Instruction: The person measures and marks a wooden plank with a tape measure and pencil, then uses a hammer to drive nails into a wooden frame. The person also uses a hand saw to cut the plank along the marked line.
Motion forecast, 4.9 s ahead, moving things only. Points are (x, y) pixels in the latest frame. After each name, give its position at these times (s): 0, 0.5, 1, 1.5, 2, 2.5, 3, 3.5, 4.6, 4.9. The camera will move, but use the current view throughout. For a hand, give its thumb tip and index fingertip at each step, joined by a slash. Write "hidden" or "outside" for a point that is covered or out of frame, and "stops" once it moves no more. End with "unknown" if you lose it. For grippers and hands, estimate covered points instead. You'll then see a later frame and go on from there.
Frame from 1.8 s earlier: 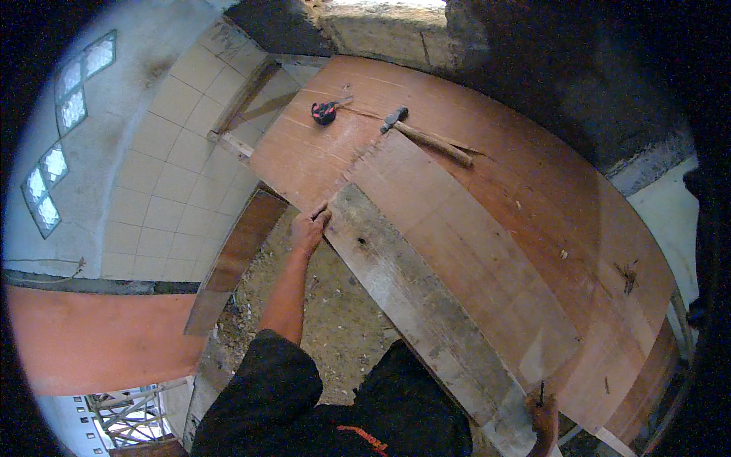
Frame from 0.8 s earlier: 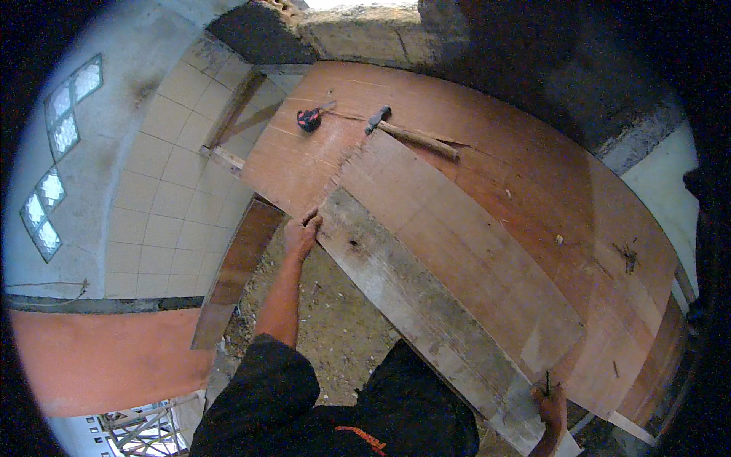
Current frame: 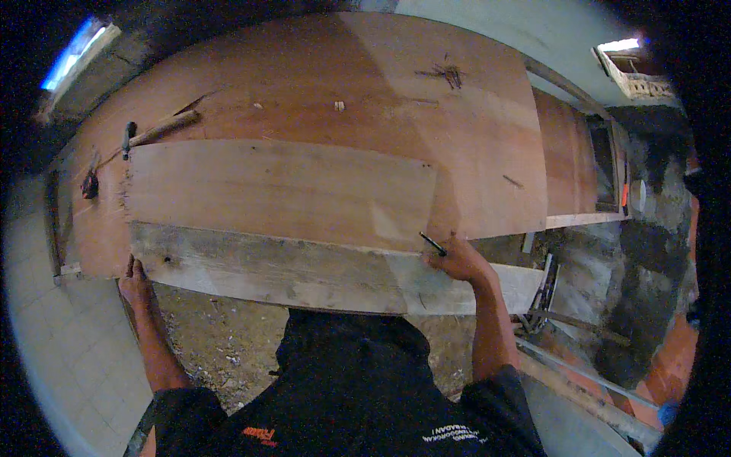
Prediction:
weathered grey wooden plank: (331, 278) (339, 276) (338, 278) (340, 280) (340, 278) (307, 268) (307, 271) (337, 278) (262, 271) (264, 271)
black marking pen: (433, 243) (439, 242) (439, 244) (439, 246) (443, 245) (456, 246) (456, 250) (436, 244) (174, 203) (167, 206)
left hand: (136, 260)/(132, 255) (143, 262)/(137, 255) (141, 260)/(137, 253) (141, 263)/(136, 255) (143, 261)/(141, 255) (157, 249)/(151, 244) (157, 252)/(154, 253) (147, 263)/(140, 252) (180, 256)/(159, 255) (185, 255)/(163, 257)
right hand: (425, 258)/(437, 242) (429, 260)/(441, 252) (430, 259)/(441, 259) (430, 263)/(438, 259) (435, 258)/(439, 245) (452, 261)/(459, 255) (449, 263)/(450, 250) (429, 263)/(436, 252) (165, 205)/(170, 208) (159, 208)/(165, 210)

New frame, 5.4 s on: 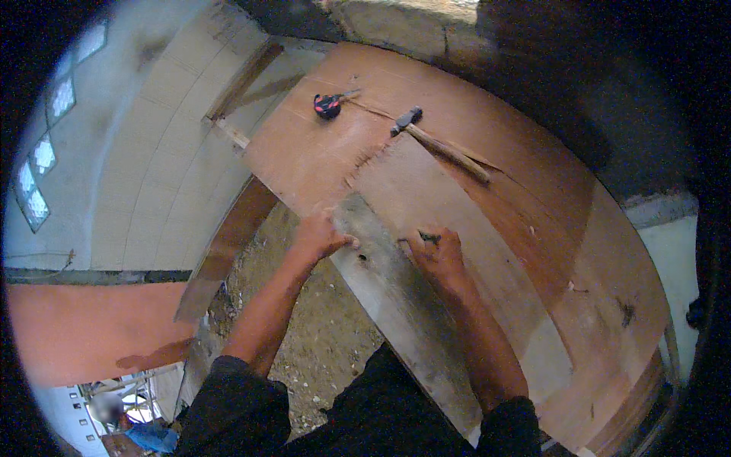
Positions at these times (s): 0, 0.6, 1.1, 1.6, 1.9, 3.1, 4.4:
weathered grey wooden plank: (417, 324) (425, 349) (435, 352) (401, 304) (390, 299) (422, 443) outside
black marking pen: (424, 236) (521, 391) (552, 428) (407, 215) (380, 189) (491, 433) outside
left hand: (354, 240)/(335, 218) (324, 225)/(308, 210) (332, 222)/(325, 212) (348, 232)/(335, 202) (349, 232)/(332, 215) (300, 232)/(300, 222) outside
right hand: (408, 238)/(416, 243) (514, 387)/(513, 390) (545, 423)/(544, 421) (409, 210)/(404, 211) (376, 184)/(374, 192) (474, 433)/(495, 429) outside

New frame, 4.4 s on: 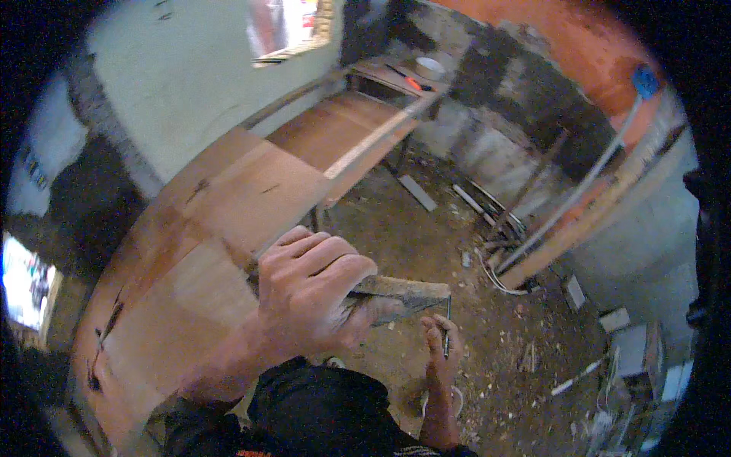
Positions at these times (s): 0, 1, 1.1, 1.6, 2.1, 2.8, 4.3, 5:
weathered grey wooden plank: (386, 299) (534, 206) (533, 187) (517, 138) (514, 140) (501, 123) stops
black marking pen: (447, 338) (572, 229) (568, 207) (543, 157) (509, 141) (462, 123) (418, 83) hidden
left hand: (384, 301)/(368, 276) (378, 217)/(374, 216) (390, 195)/(380, 197) (419, 153)/(408, 157) (436, 138)/(429, 142) (391, 173)/(388, 183) (408, 206)/(406, 218) (424, 223)/(423, 233)
right hand: (434, 332)/(434, 322) (566, 215)/(570, 222) (560, 196)/(565, 201) (537, 150)/(541, 153) (539, 136)/(542, 137) (466, 111)/(463, 120) (422, 92)/(424, 88) (410, 87)/(411, 86)

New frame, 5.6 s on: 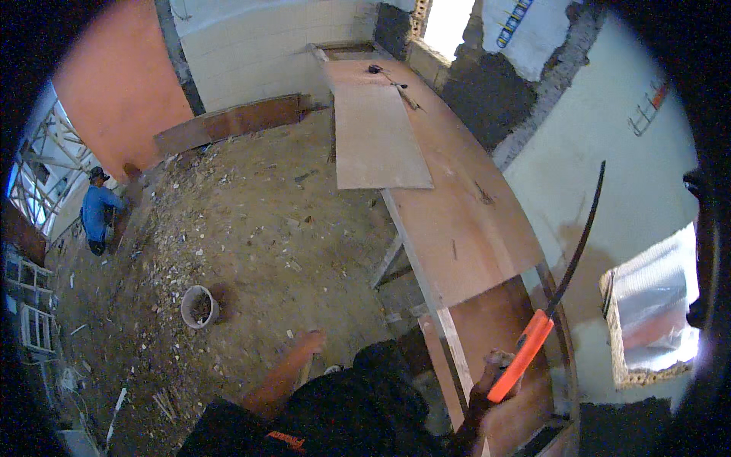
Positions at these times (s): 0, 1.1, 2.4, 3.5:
pale rectangular plywood piece: (377, 137) (339, 106) (313, 115) (451, 155)
orange-handled hand saw: (537, 326) (441, 150) (369, 132) (481, 359)
left hand: (320, 332)/(328, 331) (293, 178)/(300, 181) (216, 145)/(224, 148) (456, 54)/(451, 64)
right hand: (491, 356)/(502, 354) (424, 170)/(429, 173) (351, 150)/(358, 151) (450, 298)/(461, 320)

